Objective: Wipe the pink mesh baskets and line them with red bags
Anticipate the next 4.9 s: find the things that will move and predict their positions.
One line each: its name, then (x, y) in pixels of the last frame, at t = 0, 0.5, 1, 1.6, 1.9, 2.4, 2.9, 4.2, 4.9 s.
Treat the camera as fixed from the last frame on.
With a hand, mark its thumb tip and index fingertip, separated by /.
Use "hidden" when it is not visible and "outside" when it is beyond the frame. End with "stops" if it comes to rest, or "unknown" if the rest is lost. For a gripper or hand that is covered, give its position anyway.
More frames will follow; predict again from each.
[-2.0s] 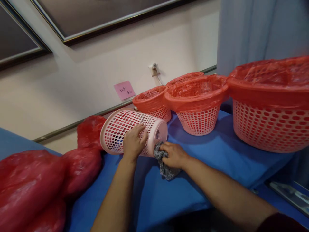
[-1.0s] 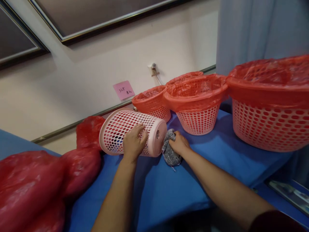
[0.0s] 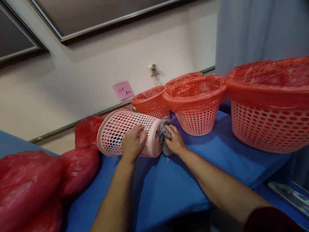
pink mesh basket without liner: (130, 133) (130, 133) (131, 133) (132, 133) (131, 132) (131, 132) (130, 133) (131, 136) (94, 151)
grey cleaning cloth: (165, 136) (165, 136) (162, 142) (167, 164) (167, 154) (167, 154) (165, 138) (172, 168) (168, 159)
left hand: (145, 131)/(145, 127) (145, 132)/(146, 127) (145, 132)/(146, 127) (145, 132)/(146, 127) (145, 132)/(146, 127) (145, 132)/(145, 127) (145, 133)/(145, 128) (106, 135)/(104, 136) (125, 179)/(134, 166)
right hand: (167, 140)/(165, 128) (166, 139)/(162, 127) (164, 147)/(158, 136) (165, 153)/(162, 149) (166, 150)/(161, 143) (166, 150)/(163, 142) (168, 141)/(161, 135) (168, 161)/(161, 159) (166, 152)/(162, 147)

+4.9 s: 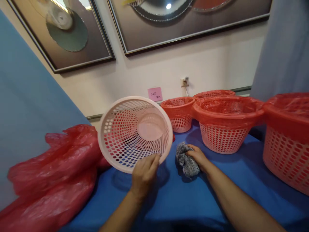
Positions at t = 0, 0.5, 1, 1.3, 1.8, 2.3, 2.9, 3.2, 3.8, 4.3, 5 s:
pink mesh basket without liner: (136, 134) (168, 144) (173, 141) (173, 140) (167, 141) (167, 142) (169, 139) stops
grey cleaning cloth: (186, 161) (184, 154) (179, 165) (169, 164) (170, 158) (181, 162) (179, 159) (169, 161) (169, 163) (177, 154) (185, 143)
left hand: (153, 163)/(160, 156) (172, 169)/(174, 171) (162, 170)/(160, 165) (164, 165)/(166, 170) (157, 165)/(157, 170) (155, 164)/(157, 169) (160, 166)/(162, 167) (162, 166)/(164, 169) (156, 163)/(157, 167) (161, 166)/(161, 169) (162, 166)/(161, 171)
right hand: (187, 154)/(183, 149) (187, 154)/(184, 146) (178, 162)/(176, 150) (174, 171)/(166, 161) (181, 167)/(171, 159) (184, 161)/(177, 153) (187, 162)/(179, 159) (182, 170)/(170, 164) (182, 171)/(169, 167) (189, 161)/(179, 156) (192, 153)/(184, 150)

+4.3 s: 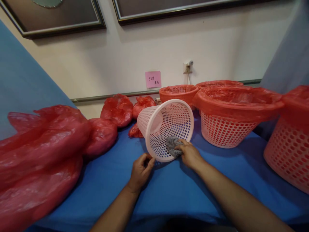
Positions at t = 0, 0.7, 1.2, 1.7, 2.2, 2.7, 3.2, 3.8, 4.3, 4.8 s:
grey cleaning cloth: (173, 146) (182, 135) (182, 138) (173, 147) (165, 160) (167, 151) (181, 137) (179, 140) (183, 135) (179, 139)
left hand: (155, 159)/(155, 162) (156, 159)/(154, 164) (155, 158)/(155, 162) (160, 161)/(161, 163) (149, 155)/(148, 163) (162, 161)/(163, 163) (155, 157)/(154, 163) (156, 158)/(156, 161) (154, 158)/(153, 163) (150, 156)/(149, 166)
right hand: (186, 154)/(175, 148) (189, 146)/(180, 143) (189, 148)/(180, 143) (183, 154)/(172, 149) (177, 163)/(163, 159) (179, 160)/(166, 155) (187, 149)/(177, 143) (186, 150)/(177, 144) (190, 146)/(181, 140) (187, 149)/(177, 145)

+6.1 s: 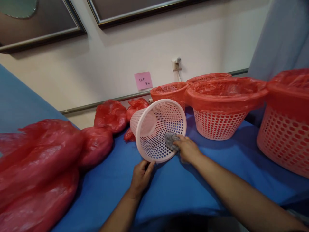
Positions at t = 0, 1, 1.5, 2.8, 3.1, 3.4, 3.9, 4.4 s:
grey cleaning cloth: (172, 142) (162, 158) (163, 155) (167, 147) (175, 137) (168, 146) (174, 140) (178, 135)
left hand: (154, 162)/(154, 166) (150, 161)/(151, 166) (159, 164)/(160, 168) (166, 164)/(167, 160) (157, 157)/(156, 163) (154, 156)/(154, 162) stops
right hand: (180, 150)/(171, 145) (175, 161)/(161, 158) (174, 161)/(161, 156) (179, 154)/(165, 149) (180, 145)/(173, 138) (178, 152)/(167, 146) (181, 148)/(172, 141) (183, 142)/(175, 136)

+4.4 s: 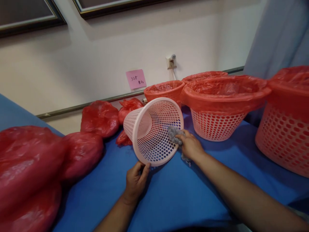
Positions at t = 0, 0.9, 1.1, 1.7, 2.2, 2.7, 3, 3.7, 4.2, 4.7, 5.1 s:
grey cleaning cloth: (176, 137) (164, 151) (162, 154) (161, 157) (172, 140) (179, 133) (164, 157) (166, 152) (165, 158) (164, 158) (179, 131)
left hand: (149, 164)/(149, 170) (158, 167)/(160, 170) (152, 165)/(152, 171) (158, 167)/(161, 169) (153, 165)/(154, 169) (144, 164)/(146, 168) (144, 164)/(146, 168) (157, 168)/(158, 172) (146, 164)/(147, 173) (159, 168)/(162, 168) (150, 165)/(149, 171)
right hand: (181, 146)/(173, 139) (177, 159)/(163, 154) (176, 159)/(162, 154) (175, 165)/(158, 160) (181, 149)/(171, 142) (186, 141)/(176, 135) (178, 163)/(162, 160) (178, 157)/(164, 151) (178, 161)/(163, 159) (176, 161)/(162, 158) (184, 142)/(175, 135)

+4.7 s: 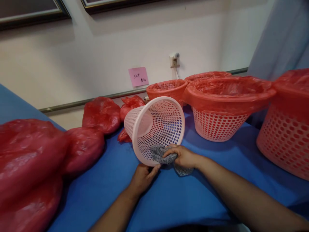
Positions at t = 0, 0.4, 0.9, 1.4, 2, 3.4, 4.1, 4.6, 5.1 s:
grey cleaning cloth: (165, 156) (180, 130) (180, 130) (168, 146) (164, 155) (178, 131) (180, 130) (173, 136) (164, 154)
left hand: (160, 165)/(162, 166) (150, 162)/(149, 169) (147, 161)/(148, 168) (154, 162)/(153, 168) (156, 163)/(157, 167) (150, 161)/(148, 167) (152, 161)/(152, 166) (151, 162)/(150, 168) (155, 162)/(154, 165)
right hand: (176, 159)/(163, 156) (184, 141)/(176, 134) (184, 142)/(175, 134) (176, 152)/(165, 145) (175, 160)/(161, 155) (183, 142)/(174, 133) (183, 141)/(175, 132) (180, 146)/(170, 137) (175, 161)/(161, 156)

